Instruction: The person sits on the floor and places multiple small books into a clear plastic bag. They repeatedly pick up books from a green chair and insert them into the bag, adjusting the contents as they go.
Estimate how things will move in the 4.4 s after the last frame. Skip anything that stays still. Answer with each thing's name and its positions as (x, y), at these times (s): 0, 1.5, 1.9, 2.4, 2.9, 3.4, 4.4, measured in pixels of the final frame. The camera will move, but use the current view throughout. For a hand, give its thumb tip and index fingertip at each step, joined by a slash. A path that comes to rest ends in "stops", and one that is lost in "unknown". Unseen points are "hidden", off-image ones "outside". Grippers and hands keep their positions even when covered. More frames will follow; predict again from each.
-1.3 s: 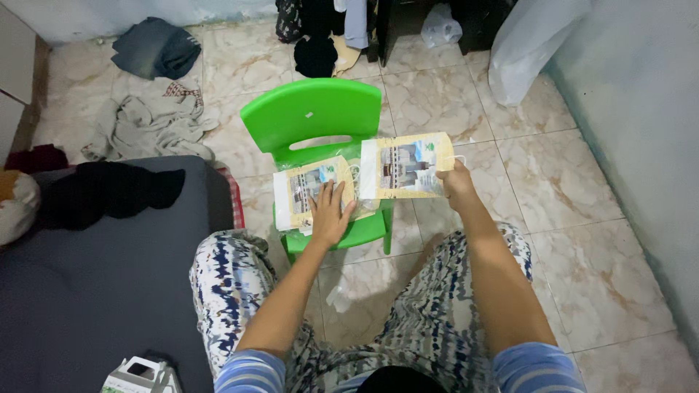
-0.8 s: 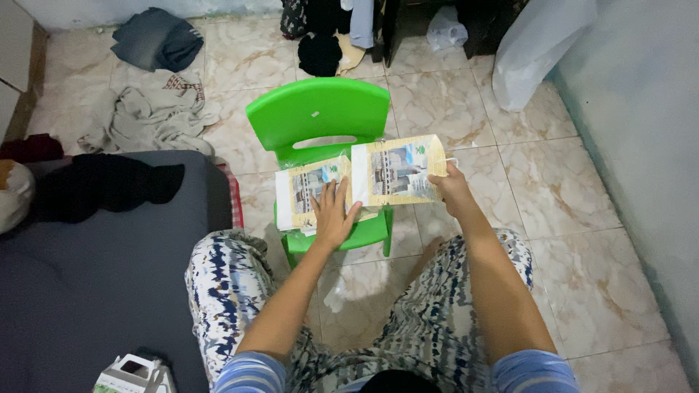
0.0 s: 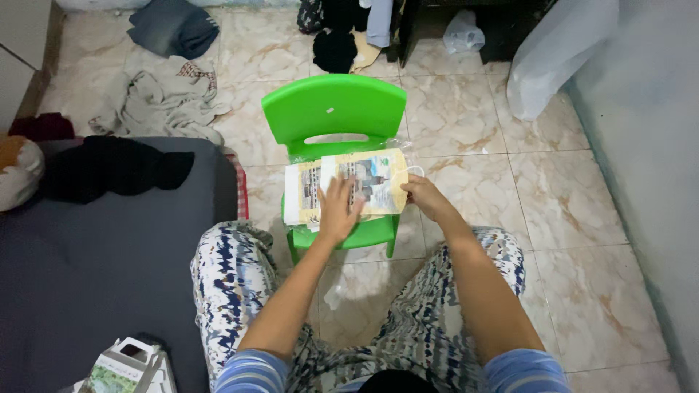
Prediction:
clear plastic bag of yellow booklets: (333, 191) (347, 185) (342, 186) (341, 185) (349, 176) (337, 178) (339, 176)
yellow printed paper booklet with string handle: (365, 182) (329, 183) (330, 185) (326, 187) hidden hidden hidden
left hand: (363, 200)/(352, 177) (388, 199)/(364, 167) (401, 183)/(374, 163) (386, 174)/(379, 154) (310, 151)/(311, 140) (299, 140)/(303, 144) (304, 140)/(309, 142)
right hand: (399, 185)/(391, 181) (431, 159)/(418, 166) (406, 203)/(409, 197) (406, 184)/(403, 187) (384, 168)/(382, 169) (377, 195)/(402, 193) (391, 192)/(395, 188)

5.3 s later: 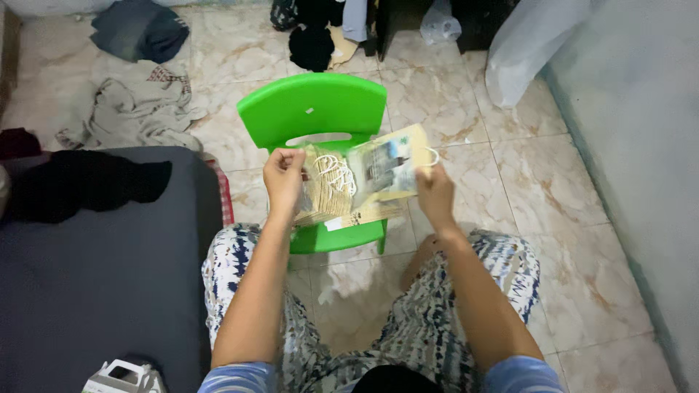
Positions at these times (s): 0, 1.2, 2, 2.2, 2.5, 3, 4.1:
yellow printed paper booklet with string handle: (389, 165) (424, 171) (404, 174) (403, 170) (407, 175) (400, 168) (394, 169)
left hand: (302, 151)/(301, 156) (349, 173)/(350, 163) (353, 167)/(356, 145) (358, 167)/(358, 144) (359, 167)/(354, 142) (347, 151)/(342, 150) (356, 173)/(339, 144)
right hand: (419, 171)/(423, 172) (453, 196)/(459, 184) (433, 196)/(437, 184) (427, 193)/(440, 179) (437, 194)/(442, 176) (429, 194)/(436, 174) (432, 168)/(425, 157)

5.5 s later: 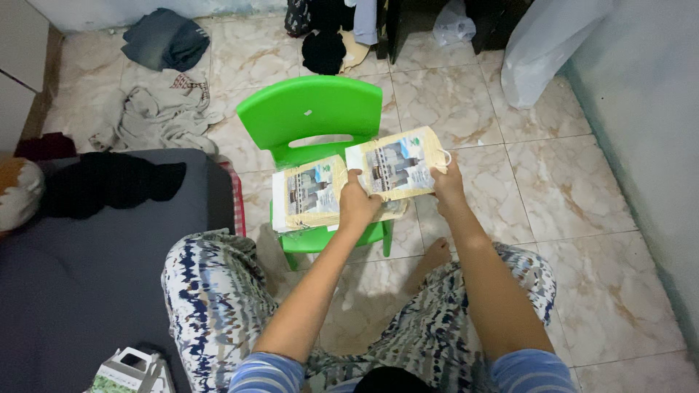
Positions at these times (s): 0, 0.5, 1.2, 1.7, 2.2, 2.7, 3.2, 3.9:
clear plastic bag of yellow booklets: (324, 194) (325, 195) (342, 193) (342, 195) (345, 194) (343, 193) stops
yellow printed paper booklet with string handle: (395, 165) (372, 178) (324, 191) (323, 195) (323, 196) (323, 195) (315, 189) (319, 190)
left hand: (373, 195)/(358, 171) (381, 196)/(376, 172) (282, 191)/(269, 200) (288, 204)/(283, 202) (299, 210)/(277, 188) (317, 211)/(323, 191) (380, 229)/(379, 191) (383, 191)/(374, 190)
right hand: (431, 171)/(437, 157) (407, 183)/(409, 170) (373, 188)/(373, 188) (363, 194)/(363, 174) (359, 200)/(360, 173) (394, 169)/(397, 163) (412, 201)/(411, 184) (390, 198)/(406, 179)

